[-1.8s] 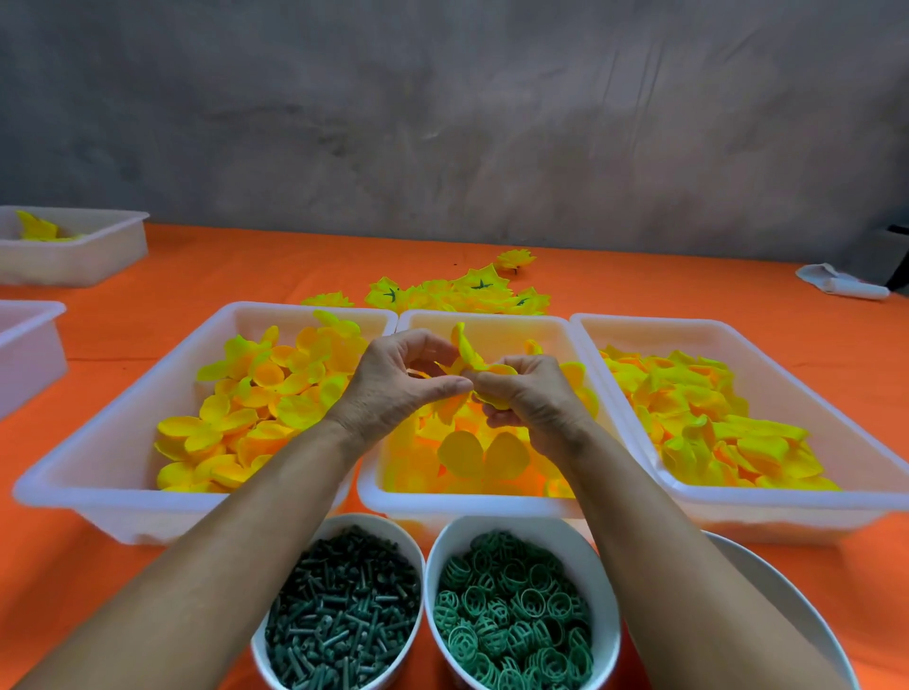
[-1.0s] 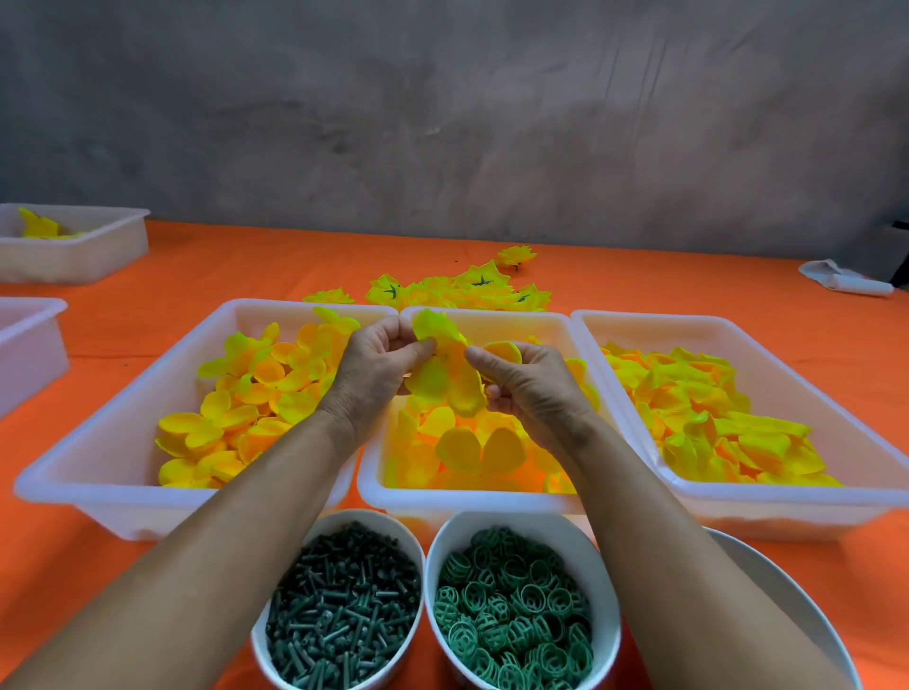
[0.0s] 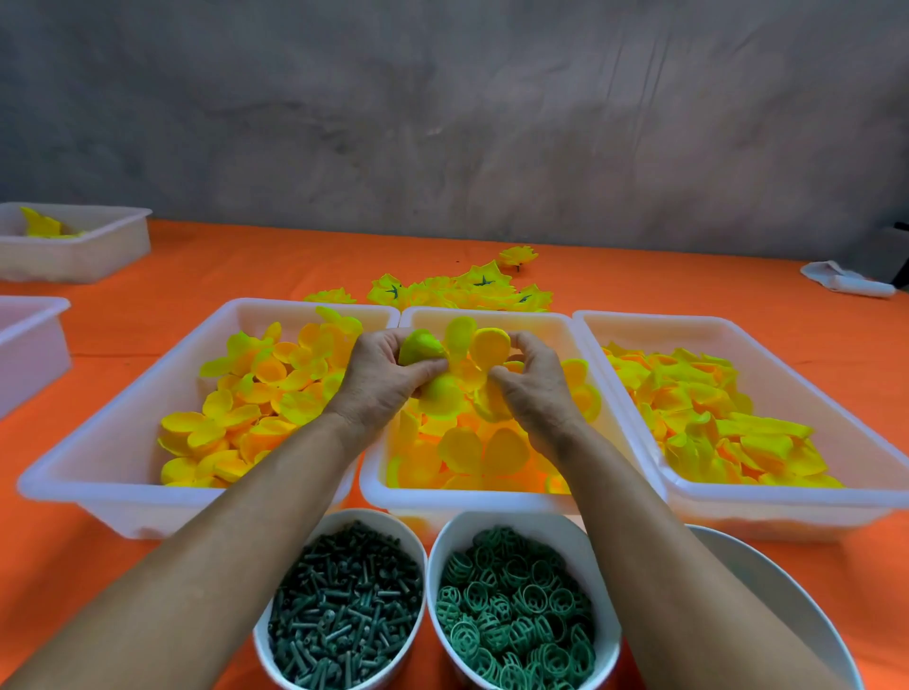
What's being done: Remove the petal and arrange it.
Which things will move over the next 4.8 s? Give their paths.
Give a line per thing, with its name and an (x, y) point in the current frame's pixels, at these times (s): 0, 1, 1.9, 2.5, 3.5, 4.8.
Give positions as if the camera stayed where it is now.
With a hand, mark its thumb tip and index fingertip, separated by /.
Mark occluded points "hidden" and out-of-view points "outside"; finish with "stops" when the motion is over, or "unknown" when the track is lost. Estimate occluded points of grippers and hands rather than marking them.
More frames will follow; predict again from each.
yellow-green rounded fabric petal: (430, 370) (408, 350) (474, 345) (488, 344) (489, 341) (490, 374)
yellow-orange rounded fabric petal: (483, 366) (476, 393) (473, 412) hidden hidden hidden
yellow rounded fabric petal: hidden hidden hidden hidden (431, 331) (470, 382)
left hand: (445, 364)/(441, 355) (425, 332)/(408, 340) (430, 334)/(438, 352) (411, 404)/(408, 389) (431, 348)/(423, 326) (467, 367)/(474, 371)
right hand: (490, 372)/(480, 347) (466, 380)/(477, 385) (478, 353)/(474, 340) (488, 345)/(487, 336) (484, 340)/(480, 335) (514, 363)/(513, 374)

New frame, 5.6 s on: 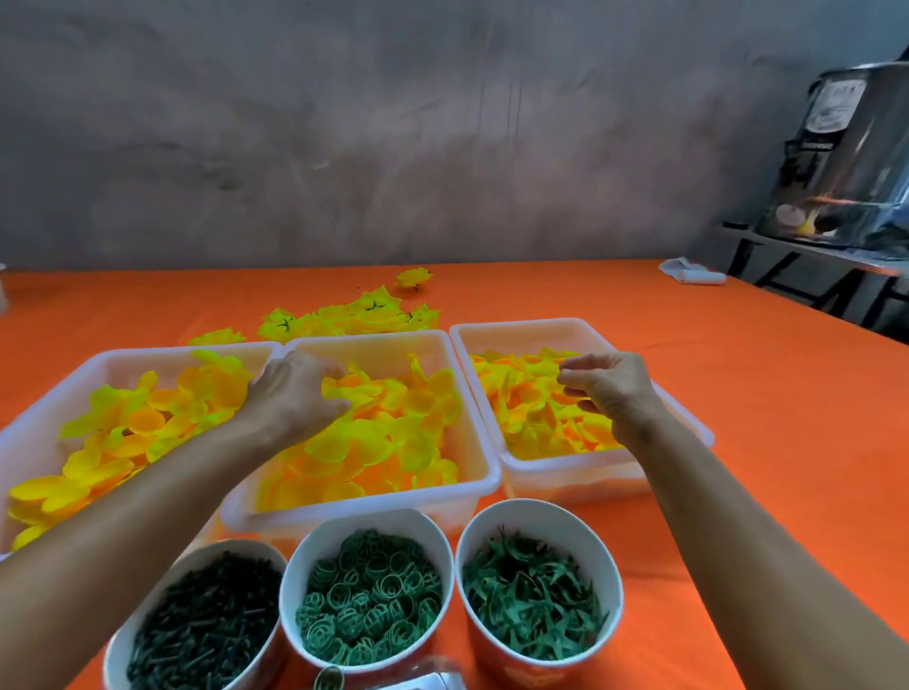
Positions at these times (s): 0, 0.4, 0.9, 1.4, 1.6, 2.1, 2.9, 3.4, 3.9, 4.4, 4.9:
stack of yellow pointed fabric petals: hidden hidden (564, 385) (518, 378) (508, 363) (503, 364) (520, 359) (524, 359) (545, 361) (533, 369) (513, 371)
yellow pointed fabric petal: hidden hidden hidden hidden hidden hidden hidden (480, 350) (482, 359) (490, 371) (493, 373)
left hand: (347, 400)/(342, 367) (455, 372)/(454, 353) (483, 373)/(483, 372) (506, 378)/(500, 362) (488, 360)/(482, 356) (474, 356)/(473, 353) (520, 386)/(498, 371) (486, 358)/(485, 358) (477, 366)/(456, 312) (495, 358)/(488, 350) (499, 369)/(485, 356)
right hand: (560, 379)/(557, 371) (536, 415)/(526, 397) (581, 373)/(582, 361) (524, 362)/(523, 355) (521, 358)/(511, 350) (525, 360)/(518, 365) (511, 368)/(532, 371) (526, 359)/(522, 366) (543, 359)/(549, 352) (535, 376)/(528, 347) (525, 367)/(518, 348)

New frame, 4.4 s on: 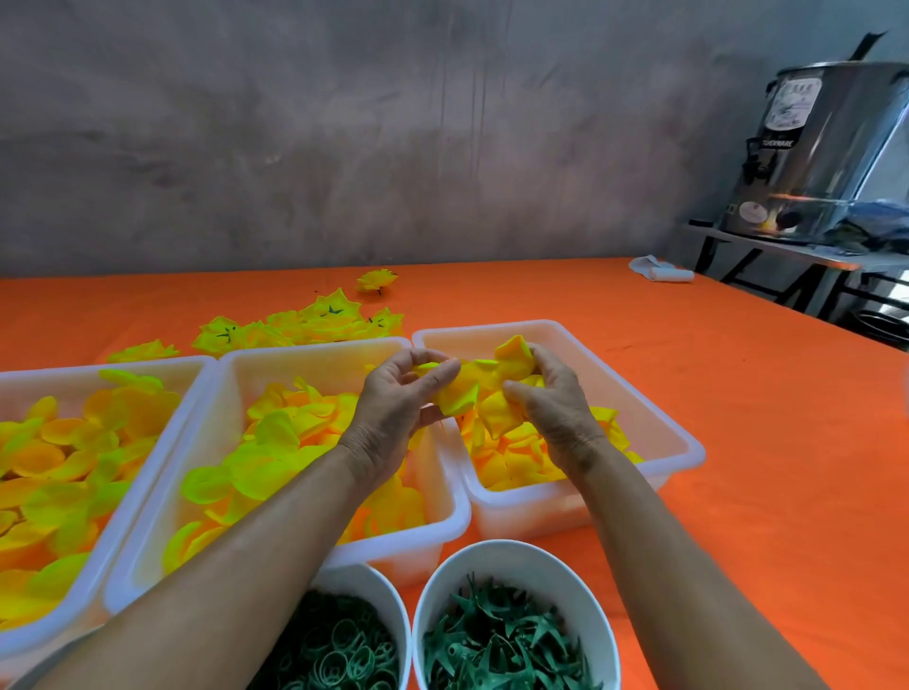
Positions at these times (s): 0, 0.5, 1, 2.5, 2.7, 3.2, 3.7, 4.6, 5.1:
stack of yellow pointed fabric petals: (504, 381) (482, 384) (475, 391) (535, 363) (532, 358) (478, 371) (504, 370) (518, 357) (535, 351)
yellow pointed fabric petal: (454, 386) (459, 387) (453, 392) (468, 379) (445, 369) (457, 376) (434, 364) (451, 372) (480, 407)
left hand: (460, 370)/(452, 361) (466, 383)/(448, 368) (448, 355)/(451, 362) (454, 377)/(449, 382) (450, 370)/(427, 371) (486, 404)/(456, 411) (435, 363)/(432, 367) (443, 365)/(450, 364) (490, 413)/(492, 409)
right hand: (507, 388)/(498, 356) (495, 378)/(487, 357) (459, 416)/(461, 378) (526, 374)/(541, 316) (528, 365)/(516, 348) (454, 395)/(472, 411) (505, 363)/(499, 370) (491, 364)/(509, 382) (509, 360)/(525, 368)

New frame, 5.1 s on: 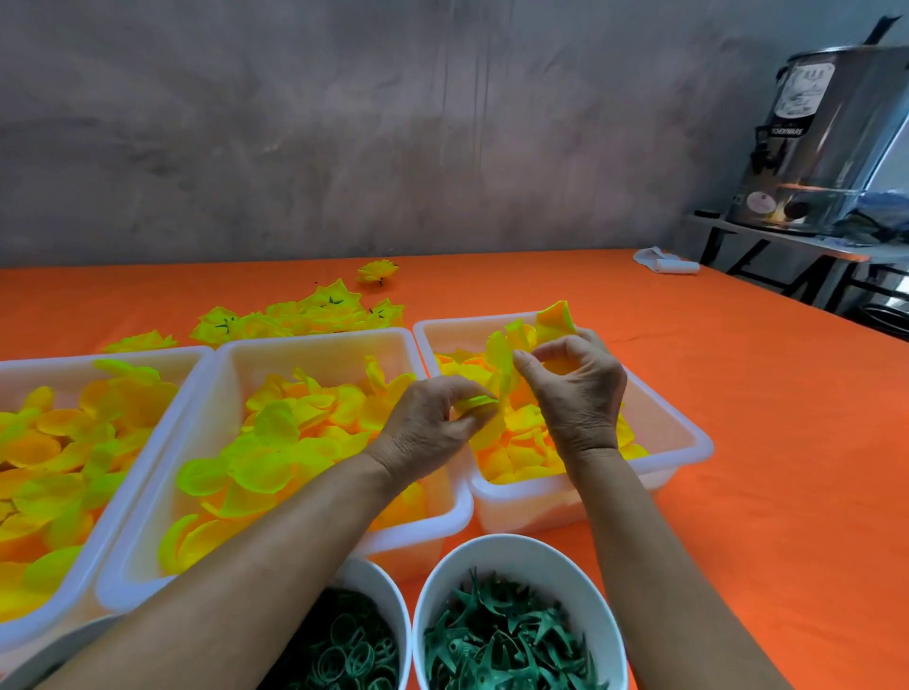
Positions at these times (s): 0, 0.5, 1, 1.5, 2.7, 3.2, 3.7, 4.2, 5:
stack of yellow pointed fabric petals: (540, 341) (526, 359) (556, 352) (476, 369) (486, 372) (482, 359) (528, 352) (556, 353) (553, 360)
yellow pointed fabric petal: hidden (491, 358) (498, 446) stops
yellow-green pointed fabric petal: hidden hidden hidden hidden hidden (447, 351) (454, 364) (451, 383) (447, 372)
left hand: (494, 405)/(495, 401) (484, 379)/(468, 370) (482, 383)/(474, 394) (465, 372)/(453, 353) (478, 383)/(473, 395) (476, 369)/(466, 362) (450, 356)/(449, 359) (440, 341)/(429, 378) (448, 351)/(450, 354)
right hand: (513, 351)/(530, 359) (499, 368)/(517, 368) (554, 363)/(546, 346) (480, 383)/(490, 334) (458, 414)/(500, 392) (494, 365)/(495, 366) (538, 348)/(547, 339) (564, 346)/(576, 340) (559, 356)/(566, 340)

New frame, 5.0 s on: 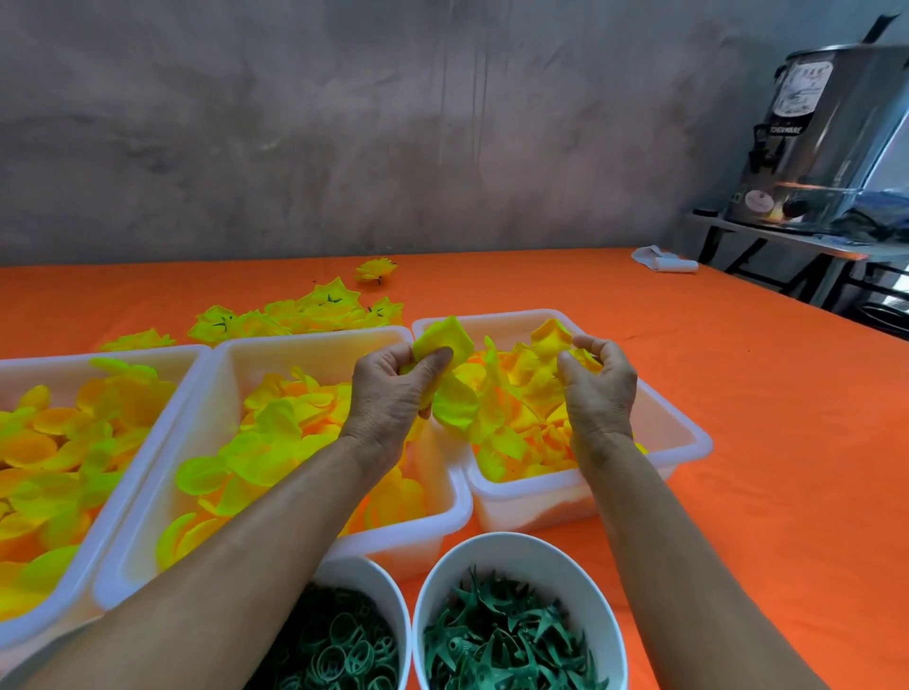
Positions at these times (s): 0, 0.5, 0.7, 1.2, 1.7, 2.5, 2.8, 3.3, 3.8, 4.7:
stack of yellow pointed fabric petals: (552, 359) (547, 386) (546, 390) hidden hidden hidden hidden hidden hidden hidden
yellow-green pointed fabric petal: (446, 370) (433, 358) (426, 358) (442, 363) (487, 366) (498, 362) (491, 379) (489, 381) (477, 376) (446, 347)
yellow pointed fabric petal: hidden hidden hidden hidden hidden hidden hidden hidden (511, 385) (549, 369)
left hand: (447, 349)/(449, 352) (425, 340)/(433, 337) (414, 343)/(422, 331) (451, 354)/(437, 365) (493, 393)/(487, 352) (506, 402)/(486, 381) (489, 385)/(486, 386) (472, 372)/(482, 382) (472, 365)/(476, 376) (465, 367)/(446, 343)
right hand: (558, 354)/(565, 338) (568, 379)/(571, 357) (569, 387)/(576, 361) (506, 352)/(511, 349) (475, 366)/(480, 383) (469, 389)/(481, 387) (494, 354)/(508, 398) (493, 355)/(502, 387) (481, 372)/(510, 387) (541, 382)/(547, 370)

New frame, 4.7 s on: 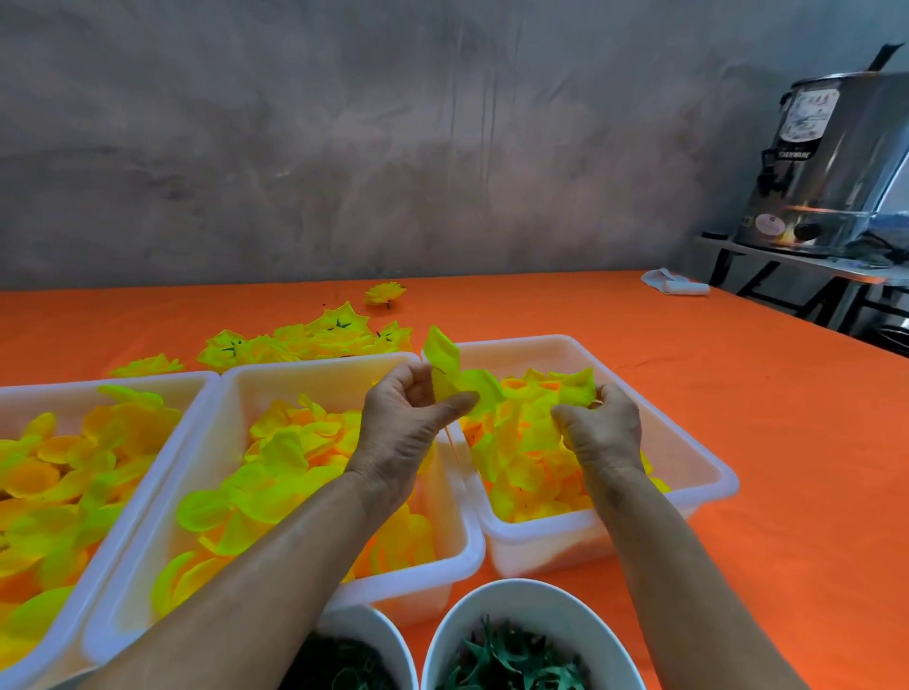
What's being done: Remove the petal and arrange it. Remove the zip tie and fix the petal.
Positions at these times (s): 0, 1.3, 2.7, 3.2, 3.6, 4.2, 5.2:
yellow-green pointed fabric petal: (457, 377) (501, 385) hidden hidden hidden hidden hidden
left hand: (476, 398)/(457, 373) (481, 403)/(482, 399) (235, 477)/(249, 482) (48, 611)/(61, 604) outside outside outside
right hand: (555, 412)/(561, 400) (511, 389)/(509, 378) (418, 462)/(417, 463) (322, 562)/(322, 574) (328, 559)/(319, 578) (289, 607)/(277, 642) outside

